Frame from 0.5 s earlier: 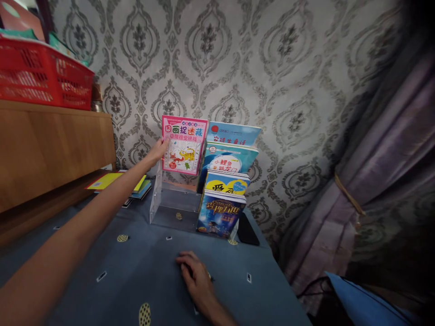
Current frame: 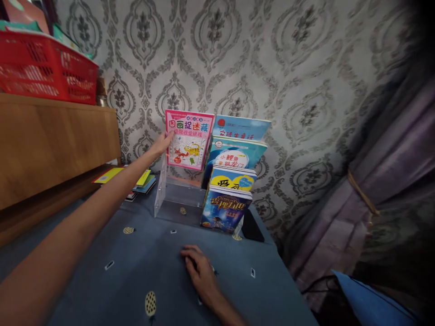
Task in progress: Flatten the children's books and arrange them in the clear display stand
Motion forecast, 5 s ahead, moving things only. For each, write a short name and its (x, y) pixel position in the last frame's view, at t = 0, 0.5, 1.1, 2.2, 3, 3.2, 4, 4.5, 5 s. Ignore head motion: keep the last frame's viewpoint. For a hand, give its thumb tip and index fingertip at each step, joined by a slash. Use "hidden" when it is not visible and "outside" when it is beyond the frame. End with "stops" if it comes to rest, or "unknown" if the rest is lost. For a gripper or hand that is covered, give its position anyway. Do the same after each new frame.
yellow math workbook: (117, 176) (117, 176) (117, 176) (112, 189) (147, 279) (155, 288) (158, 283) stops
right hand: (187, 257)/(179, 255) (187, 257)/(179, 255) (186, 256)/(178, 254) (186, 257)/(177, 255) (185, 259)/(177, 256) (186, 264)/(178, 259) (157, 268)/(152, 253) (172, 274)/(173, 251) (192, 278)/(191, 257)

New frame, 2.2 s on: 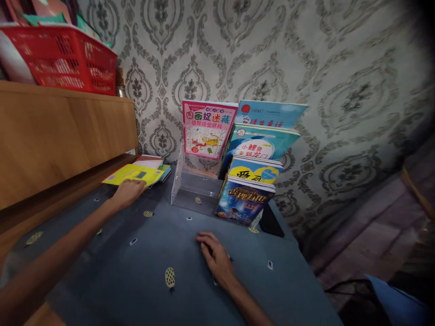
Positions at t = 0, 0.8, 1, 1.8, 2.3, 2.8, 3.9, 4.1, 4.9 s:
yellow math workbook: (134, 176) (168, 257) (176, 265) (178, 261) stops
left hand: (146, 187)/(143, 187) (205, 313)/(205, 287) outside/(221, 309) (165, 232)/(170, 224) (162, 232)/(171, 223) (154, 228)/(164, 227) (119, 278)/(136, 273) stops
right hand: (202, 243)/(194, 240) (201, 245)/(194, 241) (203, 249)/(195, 244) (175, 249)/(171, 236) (189, 257)/(190, 236) (208, 262)/(207, 244) (136, 262)/(137, 243) (146, 247)/(148, 230) outside/(146, 284)

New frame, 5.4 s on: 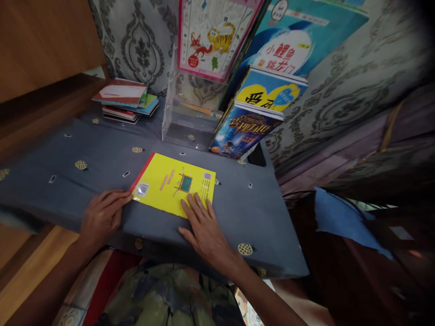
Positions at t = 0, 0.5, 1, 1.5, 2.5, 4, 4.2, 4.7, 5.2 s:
yellow math workbook: (176, 186) (176, 186) (176, 186) (176, 186) (176, 186) (174, 197) (175, 219) (194, 225) (191, 185)
left hand: (120, 203)/(136, 197) (159, 219)/(176, 211) (163, 189)/(177, 182) (174, 177)/(184, 174) (197, 175)/(210, 173) (168, 242)/(180, 207) (157, 238)/(178, 222) (163, 228)/(170, 224) (171, 151)/(169, 145)
right hand: (179, 227)/(178, 201) (183, 231)/(182, 206) (184, 231)/(182, 207) (183, 231)/(182, 208) (209, 190)/(204, 176) (208, 212)/(204, 195) (206, 250)/(204, 223) (224, 248)/(216, 236) (216, 194)/(212, 192)

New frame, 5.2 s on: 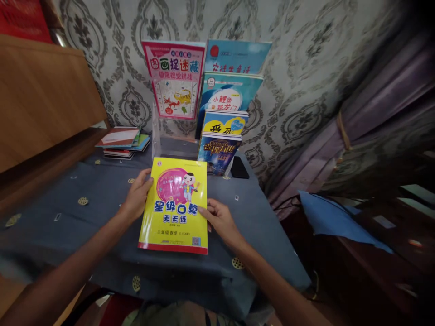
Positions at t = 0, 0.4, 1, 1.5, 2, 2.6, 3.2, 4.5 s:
left hand: (156, 177)/(156, 173) (162, 191)/(164, 188) (162, 186)/(167, 184) (162, 187)/(167, 183) (162, 187)/(167, 183) (162, 187)/(167, 183) (168, 192)/(173, 185) (192, 202)/(202, 198)
right hand: (197, 208)/(196, 208) (194, 212)/(203, 213) (176, 193)/(171, 185) (166, 189)/(164, 179) (182, 192)/(181, 181) (197, 190)/(191, 182) (196, 192)/(191, 185) (198, 191)/(193, 181)

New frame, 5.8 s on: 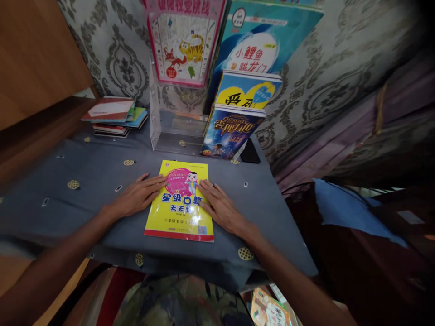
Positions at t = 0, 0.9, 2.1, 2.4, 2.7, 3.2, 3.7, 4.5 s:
yellow math workbook: (181, 198) (181, 198) (181, 198) (181, 198) (181, 198) (179, 197) (168, 192) (166, 191)
left hand: (158, 193)/(170, 184) (159, 198)/(170, 188) (145, 231)/(159, 221) (146, 248)/(166, 239) (183, 256)/(200, 246) (187, 250)/(198, 247) (161, 189)/(164, 188) (186, 173)/(195, 170)
right hand: (198, 203)/(193, 185) (200, 203)/(191, 190) (206, 242)/(199, 213) (205, 242)/(199, 211) (205, 242)/(199, 213) (191, 245)/(191, 214) (168, 219)/(167, 212) (217, 182)/(210, 175)

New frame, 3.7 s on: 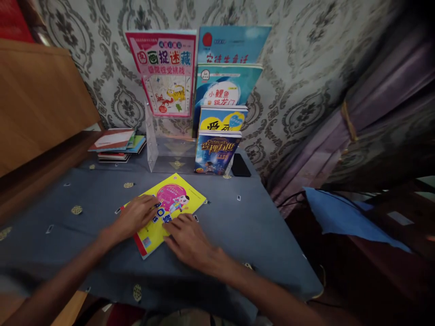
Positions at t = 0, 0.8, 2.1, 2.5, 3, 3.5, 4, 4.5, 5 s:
left hand: (158, 208)/(161, 207) (181, 191)/(190, 188) (144, 254)/(165, 245) (129, 270)/(150, 257) (132, 267)/(148, 258) (131, 264)/(147, 258) (133, 261)/(149, 258) (145, 195)/(147, 191) (156, 189)/(154, 193)
right hand: (164, 238)/(164, 231) (209, 198)/(203, 191) (207, 202)/(200, 199) (202, 206)/(195, 203) (130, 235)/(121, 230) (143, 208)/(138, 199) (177, 198)/(177, 187) (137, 287)/(128, 271) (165, 256)/(159, 263)

